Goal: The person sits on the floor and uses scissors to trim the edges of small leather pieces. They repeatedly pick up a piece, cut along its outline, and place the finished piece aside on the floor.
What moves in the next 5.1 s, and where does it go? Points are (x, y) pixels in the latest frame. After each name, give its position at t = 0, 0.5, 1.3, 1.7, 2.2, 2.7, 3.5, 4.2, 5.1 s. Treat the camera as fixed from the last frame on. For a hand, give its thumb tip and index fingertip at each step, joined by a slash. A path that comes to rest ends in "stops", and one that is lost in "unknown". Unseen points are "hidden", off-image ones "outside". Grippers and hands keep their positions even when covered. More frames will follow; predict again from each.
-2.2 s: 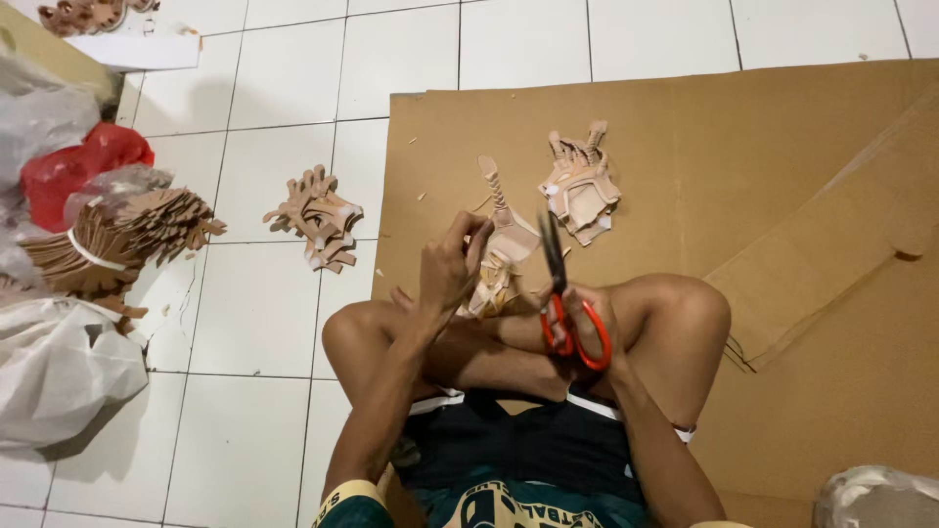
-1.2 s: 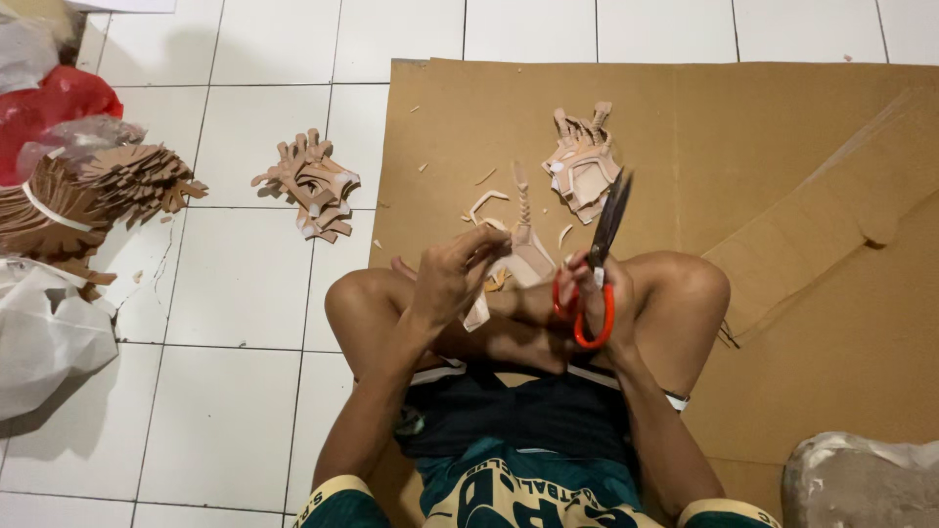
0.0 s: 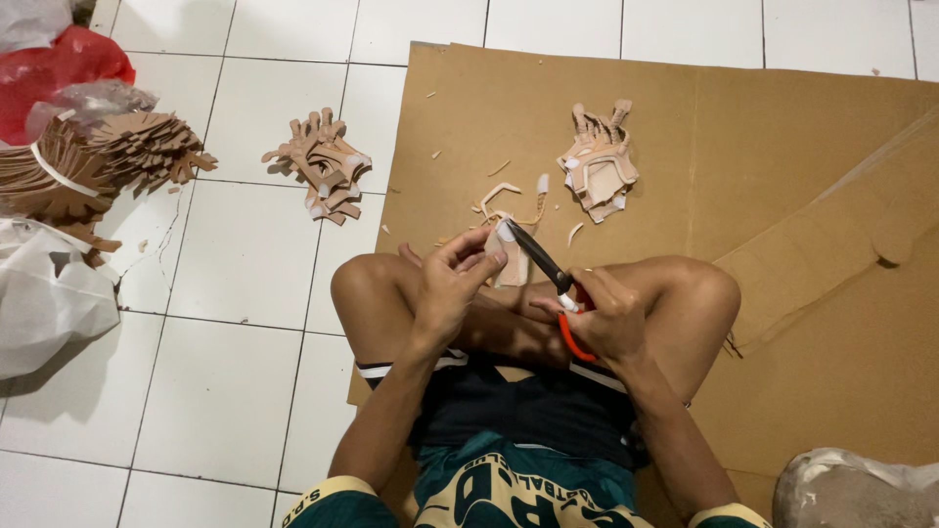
red-handled scissors: (566, 289) (593, 248) (570, 305) (600, 273) (595, 283) (557, 338) (603, 262) (611, 272) (571, 335)
tan leather sandal upper with braided strap: (512, 252) (520, 207) (517, 266) (517, 218) (521, 237) (465, 212) (551, 265) (556, 312) (519, 294)
left hand: (500, 258)/(498, 231) (528, 283)/(531, 260) (504, 268)/(501, 241) (524, 287)/(523, 256) (530, 256)/(530, 260) (498, 236)/(495, 239) (539, 293)/(515, 271) (546, 270)/(546, 265) (509, 252)/(505, 246)
right hand: (536, 305)/(569, 284) (543, 264)/(555, 244) (542, 323)/(574, 297) (566, 289)/(575, 269) (557, 276)/(577, 268) (576, 329)/(539, 351) (563, 259)/(585, 246) (565, 281)/(586, 263) (584, 330)/(552, 350)

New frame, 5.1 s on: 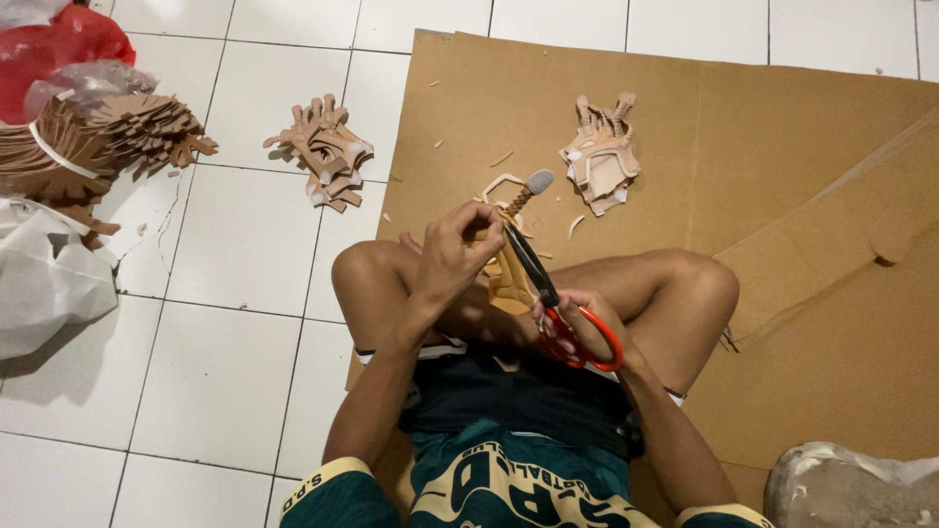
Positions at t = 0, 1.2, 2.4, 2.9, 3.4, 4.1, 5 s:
red-handled scissors: (553, 302) (593, 275) (549, 304) (540, 294) (549, 288) (551, 316) (542, 301)
tan leather sandal upper with braided strap: (508, 264) (509, 239) (453, 219) (461, 234) (469, 232) (469, 213) (513, 195)
left hand: (499, 226)/(495, 221) (479, 227)/(456, 219) (499, 228)/(487, 201) (503, 238)/(500, 222) (497, 237)/(500, 224) (485, 244)/(502, 228) (497, 232)/(490, 203)
right hand: (565, 296)/(537, 317) (555, 281)/(571, 264) (550, 308)/(537, 325) (546, 303)/(525, 307) (553, 297)/(532, 310) (575, 318)/(532, 330) (545, 313)/(526, 316)

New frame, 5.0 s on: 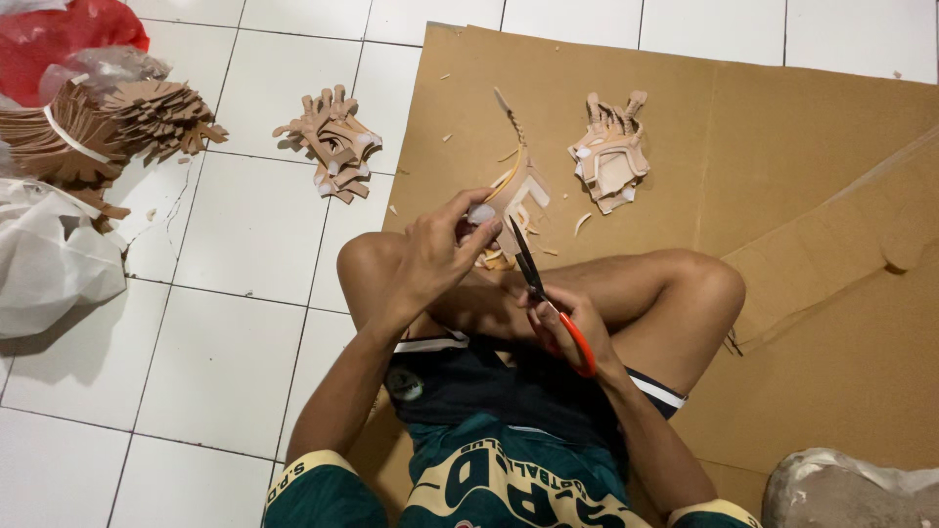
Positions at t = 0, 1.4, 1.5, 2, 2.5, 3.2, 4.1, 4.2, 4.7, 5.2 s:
red-handled scissors: (538, 293) (534, 312) (535, 313) (532, 292) (529, 306) (526, 297) (523, 305) (524, 304) (530, 280) (548, 275)
tan leather sandal upper with braided strap: (512, 188) (507, 198) (503, 199) (514, 196) (508, 204) (505, 213) (507, 226) (509, 229) (544, 249) (493, 236)
left hand: (495, 223)/(490, 196) (481, 230)/(487, 214) (483, 231)/(486, 214) (501, 250)/(494, 219) (483, 218)/(481, 195) (476, 208)/(474, 182) (466, 221)/(465, 195) (468, 224)/(465, 200) (497, 243)/(496, 227) (448, 211)/(456, 201)
right hand: (540, 305)/(523, 307) (536, 318)/(522, 333) (536, 318)/(522, 334) (536, 302)/(517, 314) (532, 315)/(520, 331) (530, 303)/(518, 322) (529, 314)/(514, 327) (528, 312)/(514, 328) (537, 287)/(512, 303) (547, 277)/(535, 301)

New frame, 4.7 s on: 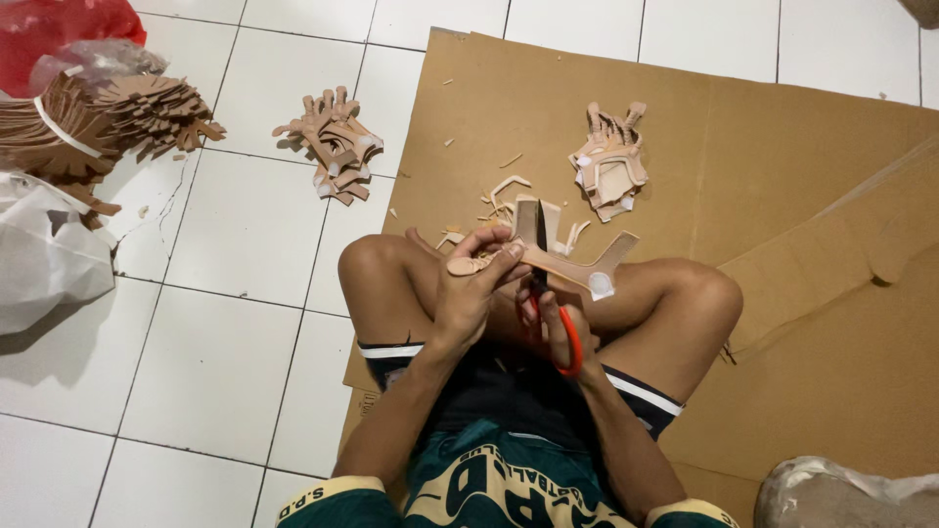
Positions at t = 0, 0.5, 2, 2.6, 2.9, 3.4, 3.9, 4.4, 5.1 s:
red-handled scissors: (541, 286) (558, 281) (555, 317) (552, 312) (559, 297) (569, 266) (668, 224) (713, 203) (674, 222)
tan leather sandal upper with braided strap: (543, 257) (493, 243) (484, 247) (500, 265) (445, 210) (330, 133) stops
tan leather sandal upper with braided strap: (607, 158) (607, 158) (607, 158) (607, 158) (607, 158) (607, 158) (607, 158) (650, 129) (590, 151)
left hand: (512, 249)/(510, 234) (464, 217)/(470, 208) (497, 241)/(501, 224) (508, 252)/(505, 226) (433, 206)/(428, 186) (428, 213)/(405, 163) (536, 176)/(533, 155) (729, 118)/(723, 105) (631, 145)/(630, 138)
right hand: (549, 292)/(522, 308) (557, 283)/(544, 307) (551, 330)/(551, 344) (557, 320)/(543, 338) (565, 296)/(544, 314) (573, 260)/(557, 281) (703, 206)/(655, 214) (737, 191)/(693, 202) (680, 222)/(648, 230)

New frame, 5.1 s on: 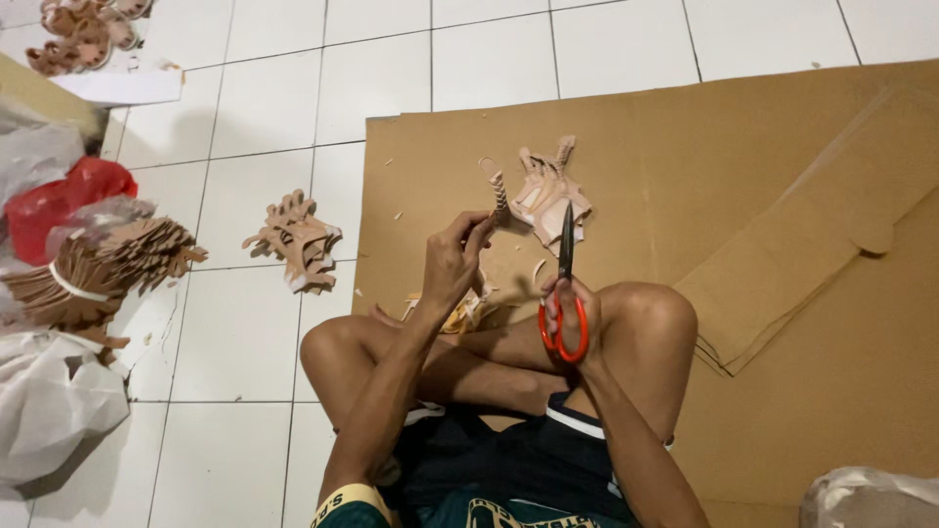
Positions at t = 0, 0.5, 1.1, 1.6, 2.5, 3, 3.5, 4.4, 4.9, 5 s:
red-handled scissors: (565, 279) (439, 338) (477, 317) (436, 352) (473, 311) (451, 335) (458, 283) (449, 354) (471, 302) (478, 280)
tan leather sandal upper with braided strap: (499, 213) (446, 259) (446, 280) (443, 278) (428, 276) (433, 292) (417, 238) (399, 240) (438, 268) (460, 282)
left hand: (489, 223)/(491, 215) (384, 267)/(377, 266) (369, 288)/(368, 279) (371, 288)/(368, 280) (370, 294)/(369, 271) (373, 303)/(379, 282) (400, 327)/(386, 310) (362, 275)/(362, 276) (402, 309)/(403, 310) (420, 328)/(421, 328)
right hand: (566, 279)/(546, 289) (449, 335)/(429, 352) (457, 332)/(456, 323) (449, 347)/(426, 369) (447, 323)/(467, 292) (426, 359)/(455, 331) (421, 307)/(437, 286) (449, 355)/(440, 365) (445, 320)/(445, 315) (441, 300)/(445, 287)

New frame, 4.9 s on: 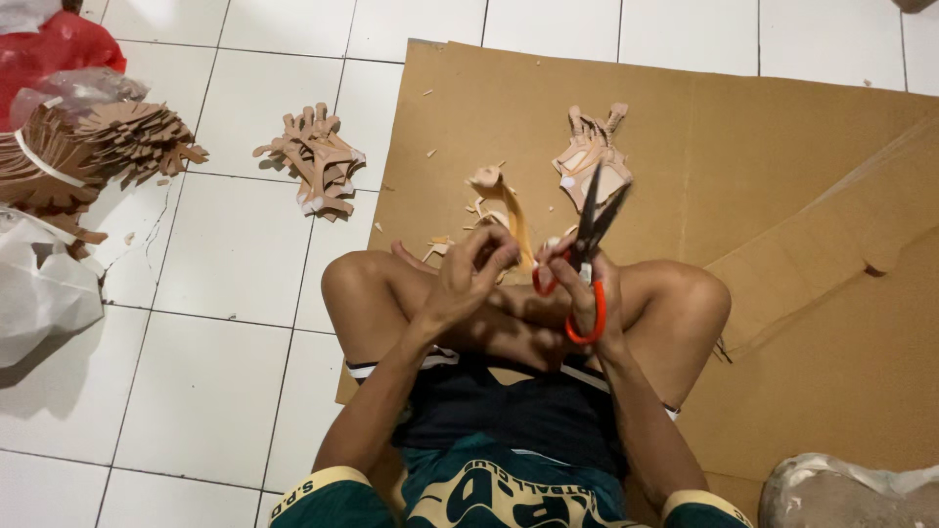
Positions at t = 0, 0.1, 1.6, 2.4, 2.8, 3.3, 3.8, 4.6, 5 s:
red-handled scissors: (582, 252) (592, 232) (581, 245) (551, 301) (567, 276) (558, 276) (526, 303) (534, 276) (544, 290)
tan leather sandal upper with braided strap: (506, 217) (525, 236) (538, 262) (506, 273) (520, 248) (444, 229) (412, 225) (461, 241) (442, 201)
left hand: (511, 248)/(509, 249) (527, 269)/(524, 270) (513, 232)/(518, 227) (488, 228)/(491, 223) (493, 216)/(489, 206) (493, 234)/(488, 223) (464, 224)/(449, 211) (502, 242)/(502, 222) (460, 216)/(478, 199)
right hand: (556, 264)/(549, 261) (551, 246)/(555, 234) (547, 256)/(555, 242) (568, 300)/(539, 322) (542, 292)/(553, 281) (528, 292)/(549, 264) (536, 316)/(514, 319) (545, 289)/(515, 296) (547, 302)/(525, 302)

